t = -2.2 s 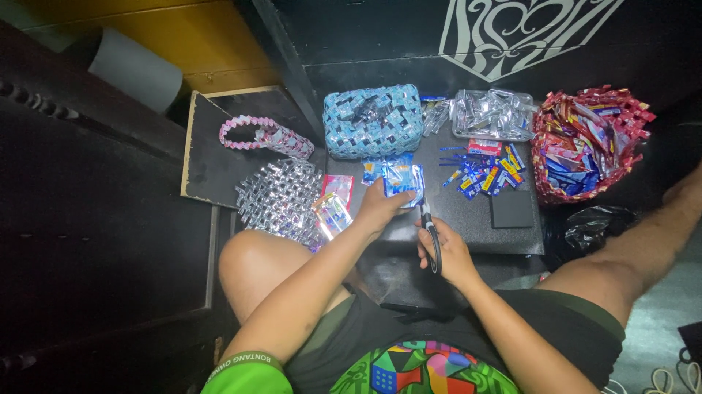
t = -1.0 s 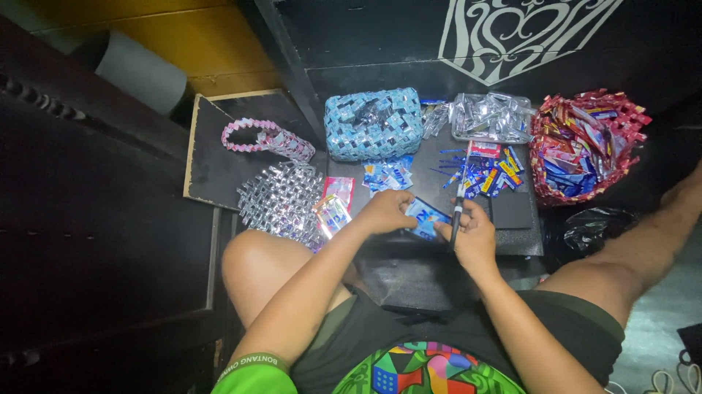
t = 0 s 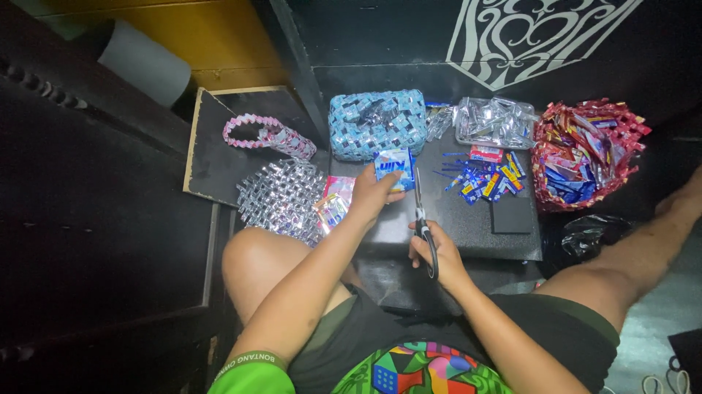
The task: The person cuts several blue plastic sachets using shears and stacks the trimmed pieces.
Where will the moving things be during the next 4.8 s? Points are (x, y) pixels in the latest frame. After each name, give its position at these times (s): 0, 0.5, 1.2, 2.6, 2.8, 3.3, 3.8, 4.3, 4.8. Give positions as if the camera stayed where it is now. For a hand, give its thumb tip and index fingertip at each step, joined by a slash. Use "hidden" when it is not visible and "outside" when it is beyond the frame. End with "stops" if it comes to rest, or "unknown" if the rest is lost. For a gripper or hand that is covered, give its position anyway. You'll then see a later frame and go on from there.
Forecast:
black-handled shears: (421, 222) (422, 222) (422, 222) (424, 222) (427, 220) (438, 216) (419, 213) (462, 190) (414, 220)
blue Klin sachets: (394, 170) (397, 174) (396, 175) (405, 183) (408, 186) (412, 192) (397, 174) (377, 163) (380, 166)
left hand: (399, 172)/(391, 168) (402, 175)/(395, 170) (404, 177)/(396, 172) (411, 187)/(404, 182) (412, 191)/(405, 186) (414, 196)/(406, 198) (407, 176)/(400, 174) (380, 162)/(375, 165) (377, 168)/(373, 162)
right hand: (412, 237)/(411, 228) (412, 237)/(412, 228) (413, 236)/(411, 229) (416, 231)/(413, 230) (418, 228)/(415, 229) (427, 225)/(426, 228) (405, 226)/(420, 218) (442, 190)/(469, 183) (405, 231)/(404, 222)

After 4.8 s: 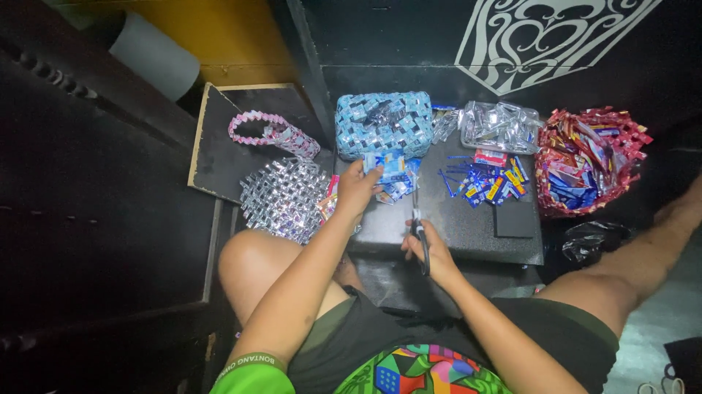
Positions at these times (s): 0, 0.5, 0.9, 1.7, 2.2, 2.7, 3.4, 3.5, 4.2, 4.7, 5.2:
black-handled shears: (418, 222) (407, 219) (412, 219) (412, 220) (411, 221) (410, 220) (405, 210) (407, 211) (444, 184) (442, 189) (453, 207)
blue Klin sachets: (385, 167) (398, 177) (402, 179) (402, 180) (398, 178) (399, 178) (395, 182) (392, 184) (396, 179) stops
stack of multicolored Klin sachets: (328, 206) (328, 206) (328, 206) (328, 206) (328, 206) (328, 206) (328, 206) (328, 206) (328, 206) (349, 226) (364, 211)
left hand: (382, 170)/(378, 164) (393, 183)/(388, 177) (394, 185)/(390, 181) (395, 187)/(391, 183) (391, 183)/(386, 180) (392, 185)/(387, 182) (389, 190)/(382, 186) (381, 187)/(375, 186) (370, 189)/(365, 177) (347, 201)/(328, 188) (350, 205)/(332, 191)
right hand: (409, 233)/(408, 224) (399, 232)/(399, 224) (400, 230)/(399, 223) (402, 232)/(400, 226) (402, 231)/(397, 228) (403, 231)/(399, 228) (396, 219)/(396, 218) (398, 220)/(401, 218) (432, 200)/(450, 184) (423, 200)/(445, 185) (432, 218)/(453, 203)

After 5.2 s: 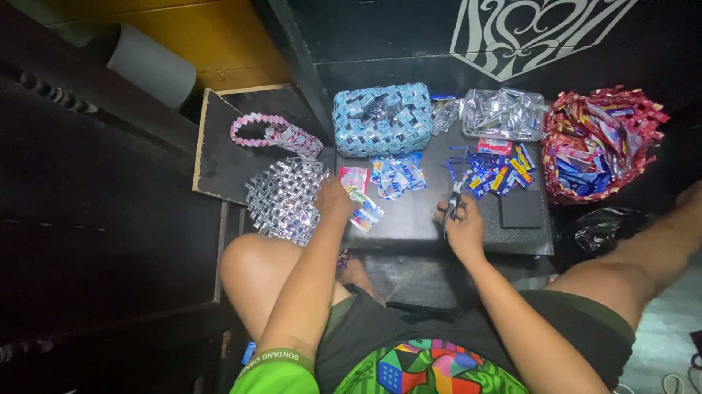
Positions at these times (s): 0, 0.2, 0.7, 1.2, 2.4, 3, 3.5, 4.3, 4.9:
black-handled shears: (453, 204) (456, 202) (463, 199) (447, 202) (447, 202) (447, 202) (447, 202) (447, 202) (452, 218)
stack of multicolored Klin sachets: (363, 210) (366, 214) (389, 187) (415, 187) (446, 208) (440, 208) (444, 201) (428, 205) (429, 202)
left hand: (355, 202)/(336, 188) (351, 209)/(343, 199) (370, 190)/(363, 193) (397, 190)/(392, 190) (340, 190)/(334, 187) (351, 192)/(339, 174) (400, 206)/(391, 186) (428, 218)/(424, 208) (420, 212)/(418, 202)
right hand: (437, 213)/(459, 197) (434, 216)/(456, 201) (454, 223)/(470, 215) (419, 224)/(441, 192) (446, 213)/(448, 219) (446, 216)/(449, 223) (443, 213)/(443, 219) (437, 219)/(439, 217) (451, 239)/(464, 224)

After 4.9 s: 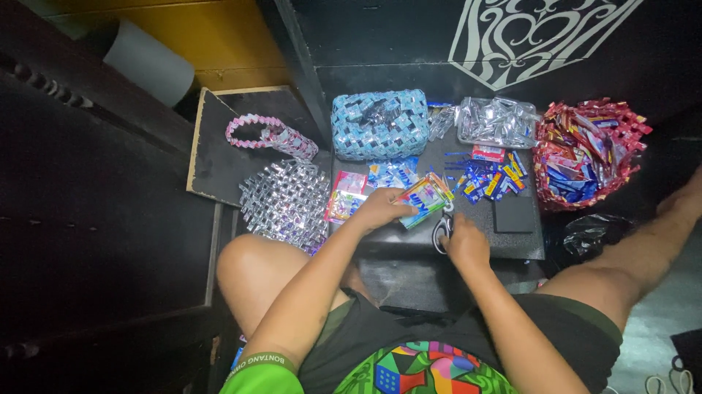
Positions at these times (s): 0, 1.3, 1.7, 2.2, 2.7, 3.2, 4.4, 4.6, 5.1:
black-handled shears: (446, 214) (521, 172) (476, 217) (460, 211) (468, 211) (475, 207) (437, 222) stops
stack of multicolored Klin sachets: (423, 200) (434, 177) (410, 158) (419, 162) (425, 165) (438, 173) (394, 167) (392, 166) (400, 166)
left hand: (414, 211)/(411, 201) (437, 193)/(431, 194) (419, 169)/(414, 172) (427, 173)/(418, 171) (430, 177)/(423, 176) (441, 189)/(433, 190) (401, 179)/(392, 175) (407, 180)/(394, 174) (417, 184)/(402, 178)
right hand: (445, 238)/(457, 222) (456, 190)/(481, 181) (448, 228)/(454, 217) (426, 230)/(433, 217) (431, 228)/(437, 219) (442, 221)/(447, 215) (424, 234)/(420, 225) (421, 237)/(417, 229) (419, 235)/(415, 230)

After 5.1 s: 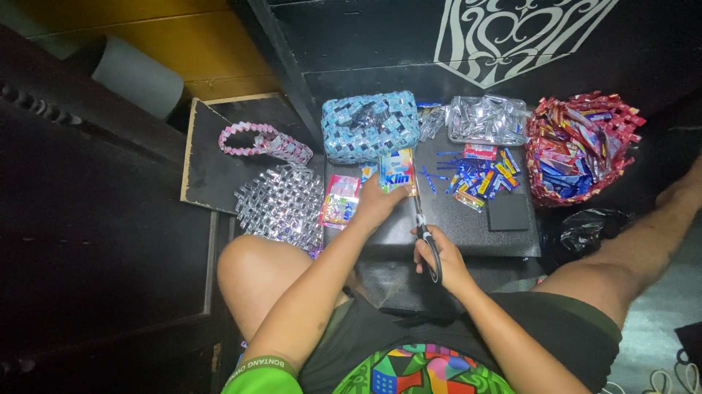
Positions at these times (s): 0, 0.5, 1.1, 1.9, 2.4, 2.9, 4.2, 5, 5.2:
black-handled shears: (422, 228) (423, 226) (424, 226) (432, 224) (439, 222) (451, 215) (486, 196) (490, 189) (489, 189)
stack of multicolored Klin sachets: (397, 172) (400, 175) (402, 178) (416, 188) (424, 194) (417, 189) (416, 200) (425, 205) (425, 210)
left hand: (414, 189)/(399, 183) (416, 193)/(402, 186) (414, 195)/(403, 187) (426, 207)/(414, 197) (433, 217)/(422, 212) (424, 191)/(411, 204) (428, 210)/(417, 200) (431, 215)/(426, 202) (432, 219)/(427, 200)
right hand: (417, 240)/(413, 235) (418, 237)/(414, 234) (417, 238)/(415, 236) (425, 235)/(423, 235) (431, 229)/(428, 230) (439, 223)/(439, 226) (447, 216)/(469, 197) (451, 210)/(473, 190) (451, 211)/(472, 192)

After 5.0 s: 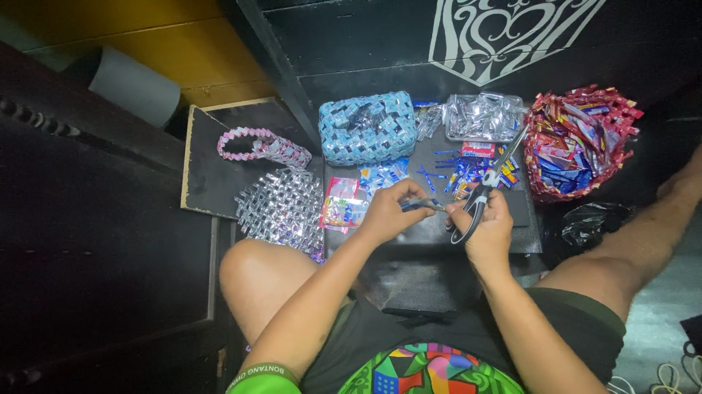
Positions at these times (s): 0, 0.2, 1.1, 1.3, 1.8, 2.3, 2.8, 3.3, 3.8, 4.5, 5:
black-handled shears: (486, 186) (486, 186) (439, 230) (434, 226) (432, 226) (431, 227) (438, 224) (468, 211) (456, 199) (426, 234) (425, 232)
stack of multicolored Klin sachets: (422, 205) (422, 209) (402, 183) (404, 186) (405, 187) (403, 186) (412, 192) (415, 218) (414, 191) (394, 175) (394, 175)
left hand: (428, 214)/(423, 201) (430, 218)/(424, 199) (407, 183)/(394, 169) (409, 187)/(398, 173) (411, 187)/(400, 173) (409, 187)/(398, 173) (421, 197)/(410, 180) (414, 217)/(413, 205) (415, 204)/(410, 200) (405, 190)/(400, 186) (410, 192)/(403, 184)
right hand: (448, 208)/(469, 188) (448, 210)/(469, 190) (425, 243)/(431, 233) (422, 242)/(426, 233) (421, 240)/(423, 232) (420, 242)/(424, 235) (426, 237)/(431, 233) (434, 229)/(456, 213) (429, 215)/(448, 199) (417, 249)/(415, 238) (418, 246)/(416, 238)

